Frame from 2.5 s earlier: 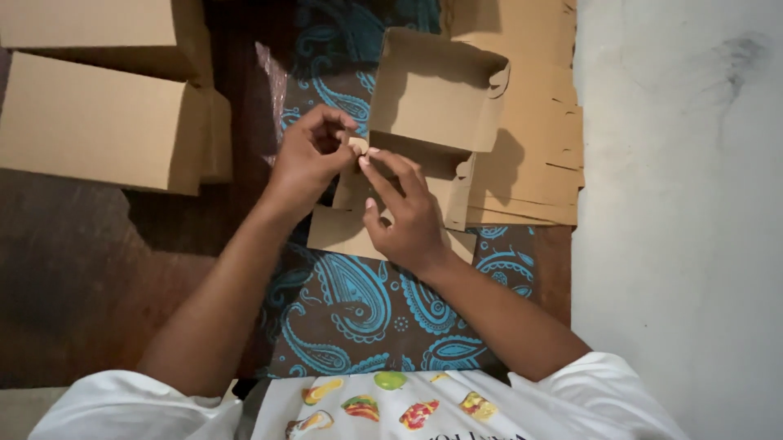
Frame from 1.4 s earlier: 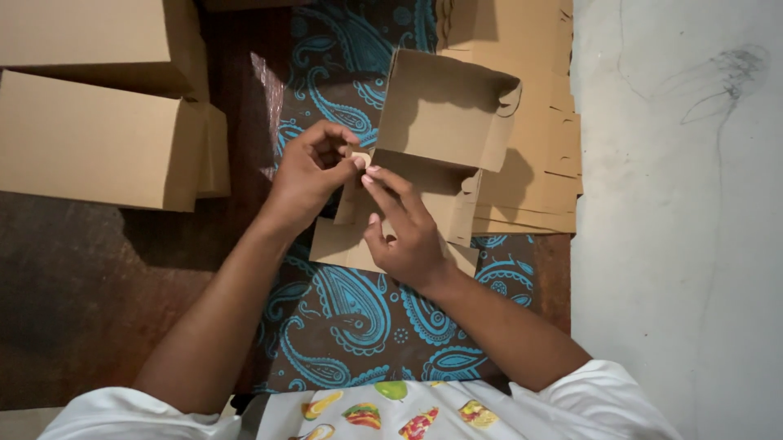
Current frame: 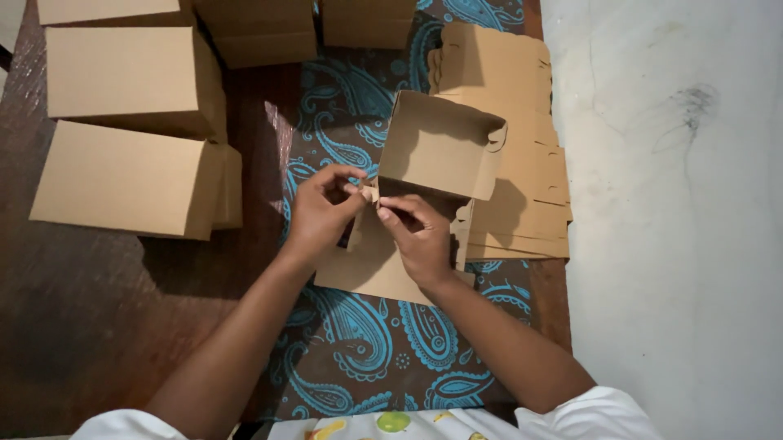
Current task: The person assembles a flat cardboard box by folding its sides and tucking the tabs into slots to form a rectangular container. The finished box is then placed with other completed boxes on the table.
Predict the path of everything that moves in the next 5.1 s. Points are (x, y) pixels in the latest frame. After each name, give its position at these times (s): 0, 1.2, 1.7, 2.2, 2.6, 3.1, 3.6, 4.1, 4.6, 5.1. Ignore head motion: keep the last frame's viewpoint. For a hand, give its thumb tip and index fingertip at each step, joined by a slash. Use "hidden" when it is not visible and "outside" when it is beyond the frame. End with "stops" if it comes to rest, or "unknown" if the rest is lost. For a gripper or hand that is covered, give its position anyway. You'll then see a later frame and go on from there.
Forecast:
small brown cardboard box with hinged lid: (425, 196) (417, 191) (414, 191) (398, 174) (392, 176) (395, 176) (394, 175) (401, 175) stops
left hand: (367, 195)/(363, 173) (369, 190)/(362, 179) (376, 197)/(365, 192) (350, 192)/(341, 197) (348, 187)/(340, 194) (379, 194)/(365, 197) (452, 226)/(445, 224) (443, 220)/(432, 240) (444, 274)/(439, 268) (428, 247)/(419, 253)
right hand: (378, 210)/(380, 200) (384, 201)/(381, 179) (379, 213)/(368, 195) (377, 236)/(362, 225) (447, 218)/(455, 190) (440, 242)/(440, 208) (453, 248)/(441, 207) (446, 235)/(446, 210) (458, 227)/(449, 208) (463, 221)/(459, 203)

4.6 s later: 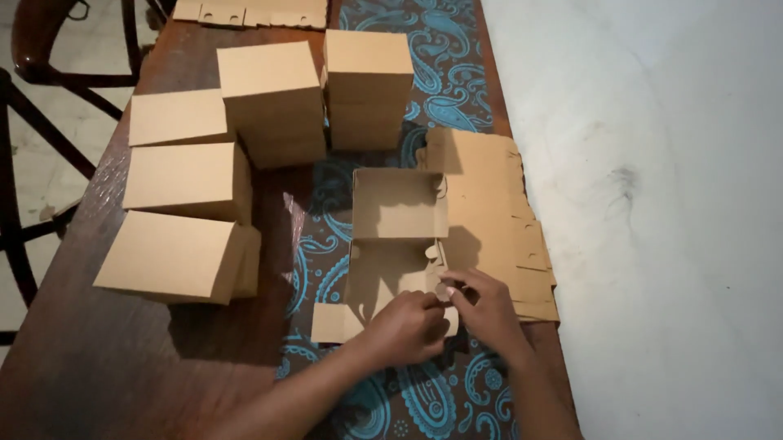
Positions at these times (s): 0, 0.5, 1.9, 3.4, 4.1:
left hand: (438, 335)/(433, 330) (423, 310)/(415, 316) (434, 295)/(430, 291) (434, 299)/(435, 291) (426, 315)/(418, 314)

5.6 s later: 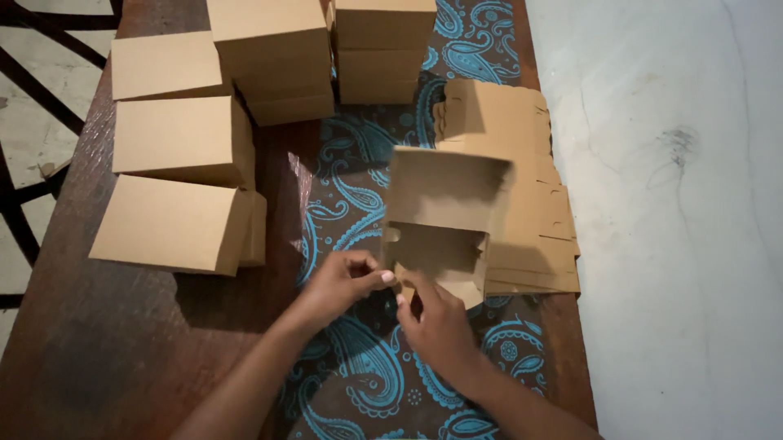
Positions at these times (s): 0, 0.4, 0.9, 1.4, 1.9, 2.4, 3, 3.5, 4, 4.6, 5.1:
small brown cardboard box with hinged lid: (440, 229) (441, 219) (431, 215) (438, 216) (439, 218) (424, 221) (406, 214) (411, 208) (408, 214) (407, 218) (391, 215)
left hand: (393, 276)/(378, 285) (386, 265)/(384, 268) (386, 271)/(386, 272) (382, 267)/(381, 265) (387, 272)/(385, 274) (374, 274)/(357, 286) (357, 268)/(349, 279) (379, 267)/(355, 259) (369, 269)/(362, 227) (371, 264)/(368, 215) (361, 247)/(348, 226)
right hand: (402, 299)/(398, 277) (396, 281)/(389, 270) (396, 283)/(390, 269) (397, 277)/(403, 262) (392, 272)/(386, 260) (386, 282)/(372, 247) (473, 195)/(477, 193) (463, 197)/(477, 150) (461, 215)/(453, 175) (470, 212)/(453, 179) (454, 221)/(431, 204)

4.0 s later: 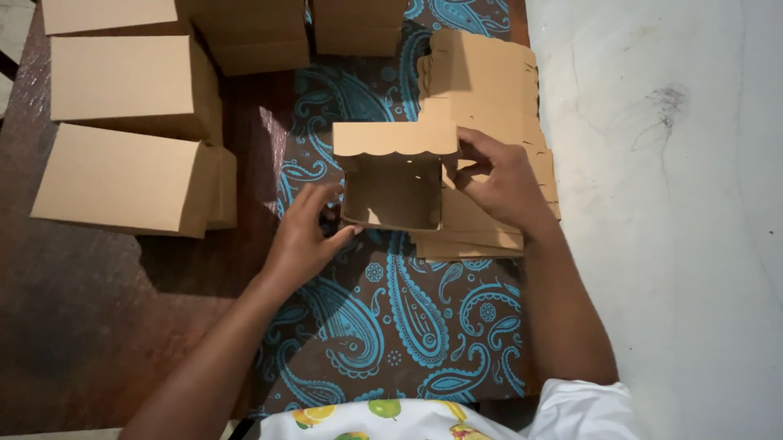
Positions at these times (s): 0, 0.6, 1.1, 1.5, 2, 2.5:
small brown cardboard box with hinged lid: (393, 174) (392, 178) (375, 175) (375, 176) (363, 173) (363, 174)
left hand: (352, 231)/(343, 187) (353, 226)/(350, 174) (343, 208)/(329, 186) (331, 212)/(327, 164) (344, 216)/(340, 166) (354, 214)/(341, 169)
right hand: (448, 176)/(442, 133) (457, 173)/(441, 137) (440, 182)/(417, 163) (438, 195)/(416, 177) (416, 209)/(395, 181) (407, 214)/(396, 180)

